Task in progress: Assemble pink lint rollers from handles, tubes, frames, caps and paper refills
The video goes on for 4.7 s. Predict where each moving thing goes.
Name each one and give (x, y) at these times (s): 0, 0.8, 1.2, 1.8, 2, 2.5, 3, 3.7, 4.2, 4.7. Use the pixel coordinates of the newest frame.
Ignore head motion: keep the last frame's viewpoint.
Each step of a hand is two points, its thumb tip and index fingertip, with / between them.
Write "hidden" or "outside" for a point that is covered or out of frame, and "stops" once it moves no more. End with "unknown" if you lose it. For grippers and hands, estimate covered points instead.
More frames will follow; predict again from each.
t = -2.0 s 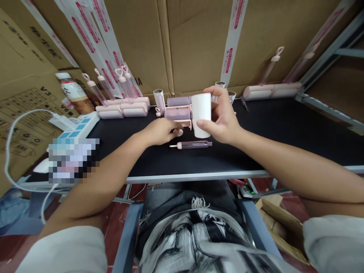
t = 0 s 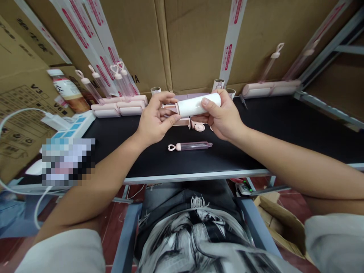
white paper refill roll: (199, 105) (210, 100) (218, 100) (215, 102) (213, 102) (210, 104) (209, 103) (193, 123) (189, 127) (190, 132)
translucent handle with heart loop: (192, 146) (192, 146) (191, 141) (144, 119) (147, 121) hidden hidden (144, 123) stops
pink roller frame: (181, 122) (181, 122) (181, 122) (181, 122) (181, 122) (177, 122) (170, 129) (164, 115) (167, 116) (177, 119)
round pink end cap: (170, 108) (183, 104) hidden hidden hidden hidden hidden hidden hidden hidden
left hand: (181, 118)/(173, 96) (185, 120)/(183, 107) (182, 144)/(186, 142) (148, 120)/(137, 118) (148, 128)/(143, 120) (163, 124)/(163, 119) (178, 126)/(163, 133) (175, 111)/(174, 99) (178, 103)/(179, 114) (189, 121)/(188, 104)
right hand: (202, 99)/(208, 96) (238, 88)/(196, 90) (246, 95)/(207, 91) (230, 113)/(208, 90) (226, 111)/(208, 90) (222, 112)/(202, 93) (239, 91)/(194, 98) (203, 101)/(181, 134) (199, 102)/(174, 134) (196, 109)/(175, 128)

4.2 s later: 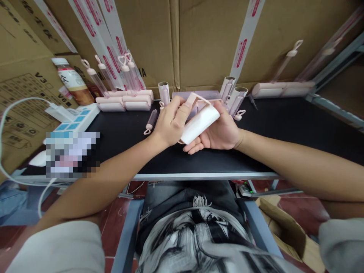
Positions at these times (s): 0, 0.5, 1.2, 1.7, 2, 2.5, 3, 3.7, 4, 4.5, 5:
white paper refill roll: (200, 124) (200, 130) (206, 126) (204, 120) (203, 124) (200, 129) (202, 127) (206, 125) (203, 123) (201, 124) (205, 114)
pink roller frame: (188, 110) (198, 114) (199, 121) (202, 119) (198, 123) (198, 119) (200, 118) (207, 120) (212, 111) stops
left hand: (189, 98)/(188, 111) (203, 117)/(200, 99) (209, 137)/(199, 118) (202, 125)/(191, 125) (198, 129)/(187, 129) (201, 130)/(183, 125) (202, 135)/(187, 123) (204, 133)/(189, 127) (205, 133)/(192, 113) (205, 119)/(190, 103) (173, 84)/(163, 84)
right hand: (212, 99)/(183, 131) (209, 105)/(185, 124) (209, 112)/(193, 131) (206, 114)/(196, 118) (207, 119)/(187, 116) (196, 126)/(186, 126) (196, 124)/(191, 130) (198, 124)/(191, 125) (203, 106)/(195, 125) (201, 112)/(193, 132) (194, 122)/(194, 113)

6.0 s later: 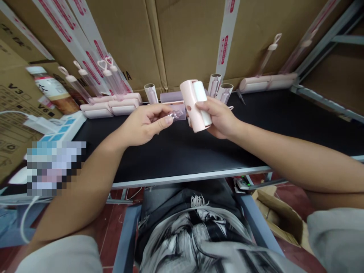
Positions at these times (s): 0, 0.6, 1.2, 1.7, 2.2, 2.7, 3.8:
white paper refill roll: (202, 103) (197, 109) (194, 114) (193, 115) (194, 114) (194, 116) hidden
translucent handle with heart loop: (168, 117) (169, 120) (166, 120) (164, 122) (171, 120) (171, 121) (173, 103)
pink roller frame: (192, 107) (187, 113) (183, 117) (183, 118) (183, 117) (183, 118) hidden
left hand: (178, 122)/(174, 120) (182, 130)/(176, 120) (181, 120)/(169, 130) (181, 120)/(168, 131) (180, 116)/(166, 131) (180, 119)/(166, 131) (156, 97)/(158, 109)
right hand: (192, 105)/(190, 105) (187, 110)/(186, 108) (182, 115)/(186, 108) (182, 119)/(185, 109) (185, 112)/(185, 108) (185, 112)/(185, 111) unknown

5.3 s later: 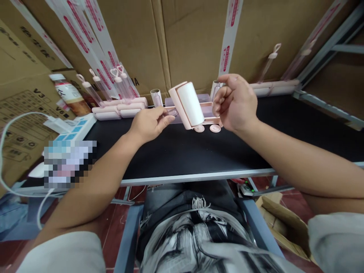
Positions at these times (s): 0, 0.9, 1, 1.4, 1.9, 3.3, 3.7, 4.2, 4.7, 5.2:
white paper refill roll: (191, 104) (166, 90) (168, 90) (180, 96) (167, 82) (186, 106) stops
translucent handle with heart loop: (169, 112) (154, 111) (155, 111) (165, 119) (155, 109) (167, 120) stops
pink roller frame: (180, 108) (159, 101) (161, 101) (173, 109) (159, 97) (176, 113) (177, 115) (178, 116) (180, 115) (177, 114)
translucent purple roller cover: (176, 118) (176, 118) (176, 118) (186, 135) (195, 112) (192, 101) (192, 104) (192, 107) (190, 107) (188, 107)
left hand: (175, 118)/(165, 120) (171, 117)/(159, 118) (172, 117)/(163, 117) (182, 127)/(174, 128) (175, 113)/(155, 118) (174, 128)/(163, 129) stops
right hand: (225, 78)/(219, 82) (188, 125)/(187, 121) (187, 130)/(183, 126) (180, 142)/(179, 123) (194, 116)/(191, 99) (193, 112)/(196, 94) (190, 118)/(193, 95) (189, 120)/(190, 93) unknown

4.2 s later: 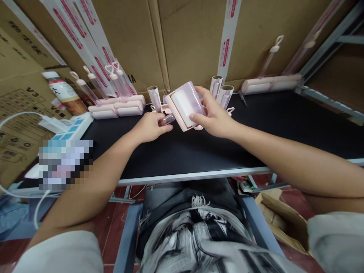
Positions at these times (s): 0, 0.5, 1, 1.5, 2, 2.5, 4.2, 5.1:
translucent handle with heart loop: (167, 120) (168, 119) (166, 119) (166, 119) (168, 121) (170, 98) (72, 73) (78, 94)
pink roller frame: (176, 114) (177, 112) (174, 112) (175, 111) (178, 119) (186, 98) (103, 104) (106, 114)
translucent purple roller cover: (189, 104) (187, 104) (185, 104) (185, 103) (190, 114) (193, 114) (107, 111) (107, 120)
left hand: (173, 128)/(161, 129) (174, 127)/(162, 128) (174, 127)/(161, 128) (175, 127)/(161, 128) (183, 130)/(168, 127) (170, 108)/(163, 111) (137, 92)/(126, 92) (99, 107)/(79, 99)

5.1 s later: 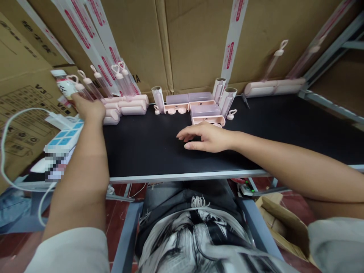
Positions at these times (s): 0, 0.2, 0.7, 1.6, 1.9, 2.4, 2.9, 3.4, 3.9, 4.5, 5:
pink roller frame: (110, 112) hidden hidden (101, 115) stops
translucent purple roller cover: (111, 118) hidden hidden (102, 121) stops
translucent handle tube: (228, 103) (228, 103) (228, 103) (227, 103) (227, 105) (201, 107) (168, 113) (173, 120) (174, 125) (178, 133) (179, 133)
pink heart loop cap: (231, 114) (231, 114) (231, 114) (231, 114) (231, 114) (231, 114) (231, 114) (233, 109) (190, 120) (194, 130) (194, 130)
right hand: (184, 147)/(176, 140) (199, 110)/(195, 109) (228, 88)/(231, 91) (225, 94)/(228, 92) (228, 96)/(230, 96) (207, 91)/(218, 95) (236, 101)/(240, 104) (231, 109)/(236, 110) (185, 123)/(195, 121) (187, 140)/(195, 141) (187, 139)/(197, 137)

